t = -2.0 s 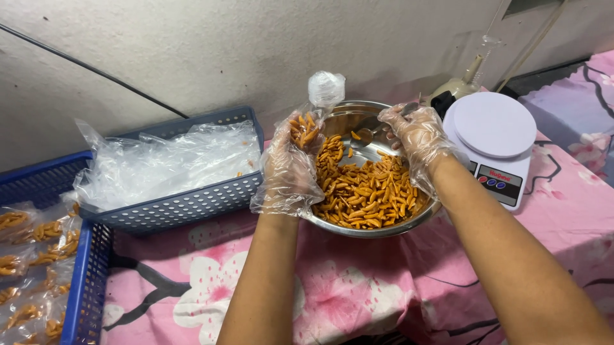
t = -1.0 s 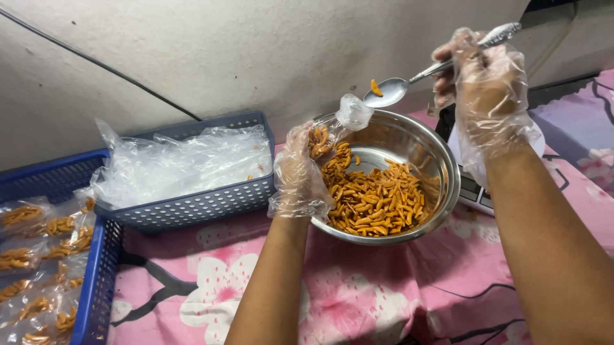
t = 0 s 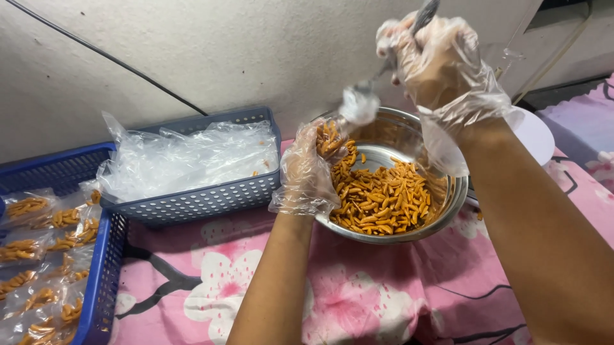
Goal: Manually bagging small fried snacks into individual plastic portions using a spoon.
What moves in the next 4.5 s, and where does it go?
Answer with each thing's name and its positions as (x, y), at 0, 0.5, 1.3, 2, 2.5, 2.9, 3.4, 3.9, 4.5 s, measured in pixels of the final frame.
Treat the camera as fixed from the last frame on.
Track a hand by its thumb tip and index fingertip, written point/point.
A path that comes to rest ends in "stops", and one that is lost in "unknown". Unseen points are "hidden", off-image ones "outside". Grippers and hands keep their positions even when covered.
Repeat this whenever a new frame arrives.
metal spoon: (391, 61) (424, 28) (398, 66) (379, 83) (395, 79) (402, 80) (407, 78) (404, 74) (401, 77)
long clear plastic bag with snacks: (339, 127) (331, 122) (346, 132) (347, 132) (344, 130) (347, 135) (348, 135) (352, 131) (359, 124)
left hand: (316, 128)/(321, 122) (317, 129)/(324, 125) (316, 133)/(325, 128) (320, 132)/(327, 128) (346, 128)/(334, 121) (342, 129)/(337, 128) (342, 129)/(337, 128) (345, 129)/(341, 119) (355, 99)/(361, 110)
right hand: (389, 28)/(397, 52) (468, 4)/(472, 19) (397, 42)/(402, 47) (368, 76)/(379, 82) (396, 55)/(390, 78) (402, 56)/(400, 82) (409, 45)/(402, 77) (402, 37)/(396, 61) (394, 73)/(396, 69)

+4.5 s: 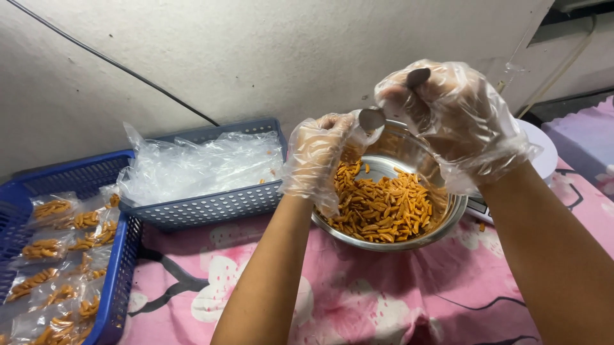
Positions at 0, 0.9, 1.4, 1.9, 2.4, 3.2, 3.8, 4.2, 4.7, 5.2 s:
metal spoon: (391, 99) (418, 114) (407, 122) (413, 118) (418, 114) (392, 134) (410, 126) (415, 121) (427, 115) (410, 121)
long clear plastic bag with snacks: (357, 139) (373, 142) (375, 144) (372, 146) (375, 141) (375, 147) (377, 150) (388, 149) (381, 150) (388, 147)
left hand: (353, 116)/(359, 126) (377, 117)/(377, 118) (376, 124)/(381, 127) (380, 128)/(391, 128) (376, 134)/(376, 135) (368, 136)/(364, 149) (375, 132)/(375, 137) (395, 133)/(385, 141) (384, 141)/(384, 146) (390, 131)/(390, 153)
right hand: (384, 95)/(387, 91) (408, 112)/(411, 119) (402, 126)/(406, 121) (401, 138)/(388, 144) (423, 92)/(435, 116) (416, 138)/(401, 129) (413, 122)/(430, 159) (430, 126)/(427, 121) (441, 96)/(461, 140) (433, 111)/(419, 106)

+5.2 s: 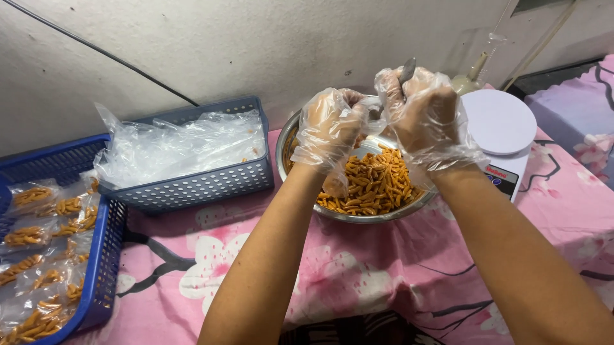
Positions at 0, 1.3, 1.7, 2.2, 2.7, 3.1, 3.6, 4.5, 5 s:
metal spoon: (389, 92) (442, 77) (385, 131) (355, 130) stops
long clear plastic bag with snacks: (367, 120) (338, 107) (332, 100) (336, 107) (341, 99) (334, 104) (325, 105) (352, 114) (341, 116)
left hand: (369, 103)/(370, 126) (323, 80)/(322, 99) (311, 87)/(316, 104) (326, 89)/(332, 104) (342, 101)/(336, 98) (328, 105)/(319, 102) (347, 120)/(338, 113) (351, 118)/(354, 117) (362, 124)/(356, 121)
right hand: (412, 82)/(398, 77) (464, 48)/(450, 62) (397, 123)/(417, 110) (330, 110)/(342, 108) (322, 108)/(331, 102) (313, 121)/(327, 99) (324, 121)/(330, 102) (356, 116)/(346, 106) (360, 108)/(354, 97)

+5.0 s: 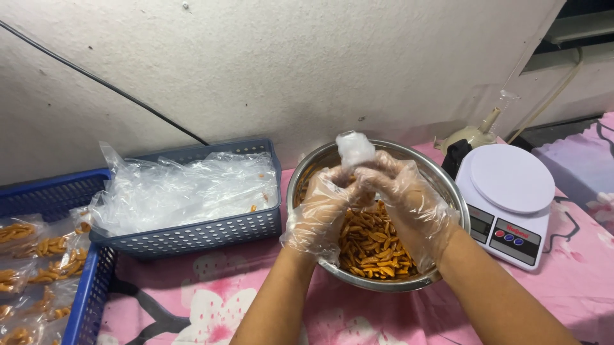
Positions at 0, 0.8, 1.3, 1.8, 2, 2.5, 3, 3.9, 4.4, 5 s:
long clear plastic bag with snacks: (359, 168) (380, 171) (371, 177) (421, 160) (443, 138) (382, 138) (358, 143) (371, 155) (369, 153) (351, 157)
left hand: (382, 179)/(375, 173) (400, 211)/(392, 196) (374, 187)/(374, 195) (379, 196)/(388, 197) (366, 181)/(369, 185) (355, 162)/(355, 184) (325, 142)/(339, 162) (349, 158)/(358, 165) (357, 160)/(360, 173) (346, 156)/(334, 156)
right hand: (381, 162)/(372, 149) (398, 144)/(396, 133) (412, 144)/(414, 135) (528, 78)/(507, 90) outside/(595, 70) (348, 168)/(358, 157) (370, 127)/(368, 127) (415, 125)/(385, 134) (451, 105)/(393, 126) (330, 167)/(331, 160)

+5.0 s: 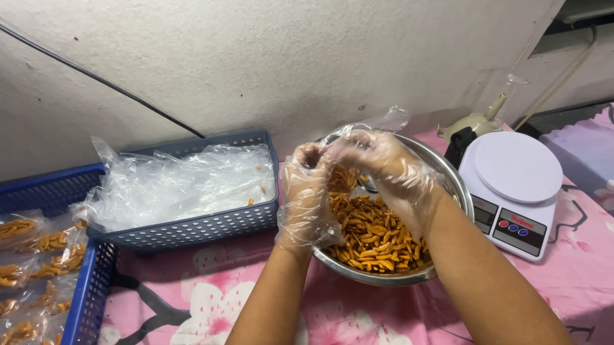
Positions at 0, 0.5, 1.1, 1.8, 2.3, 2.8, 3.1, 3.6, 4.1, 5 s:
long clear plastic bag with snacks: (349, 149) (351, 151) (336, 139) (350, 161) (361, 155) (362, 158) (373, 142) (378, 119) (369, 144) (373, 138)
left hand: (344, 148)/(332, 148) (345, 147)/(340, 148) (356, 149)/(339, 140) (352, 149)/(348, 148) (364, 158)/(363, 153) (363, 155)/(365, 160) (356, 157)/(363, 160) (344, 141)/(348, 163) (350, 146)/(352, 154) (346, 141)/(350, 153)
right hand: (327, 160)/(329, 152) (337, 133)/(340, 130) (332, 141)/(336, 132) (334, 143)/(333, 138) (357, 119)/(353, 117) (373, 124)/(338, 123) (420, 87)/(410, 84) (417, 90)/(353, 111) (402, 93)/(385, 91) (419, 85)/(376, 92)

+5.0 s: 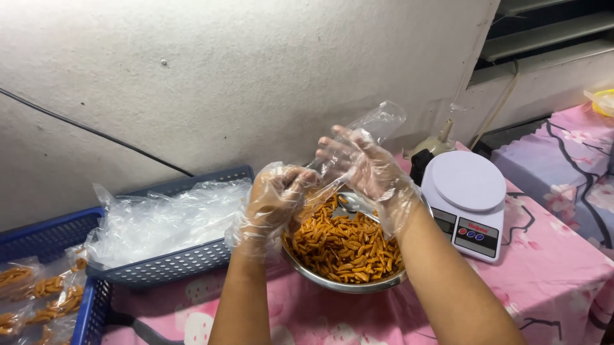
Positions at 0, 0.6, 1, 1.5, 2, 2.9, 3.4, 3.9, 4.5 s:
long clear plastic bag with snacks: (336, 168) (328, 184) (317, 173) (327, 147) (340, 144) (339, 135) (358, 146) (357, 125) (335, 130)
left hand: (311, 172)/(316, 181) (290, 193)/(287, 211) (308, 165)/(315, 165) (319, 113)/(323, 108) (336, 158)/(337, 152) (306, 177)/(309, 177) (354, 105)/(348, 99) (351, 80)/(350, 76) (315, 90)/(319, 93)
right hand: (366, 123)/(339, 128) (402, 127)/(397, 126) (407, 118)/(377, 118) (335, 133)/(335, 129) (335, 130)/(331, 132) (398, 60)/(380, 55) (358, 91)/(348, 93) (378, 66)/(363, 69) (399, 94)/(383, 111)

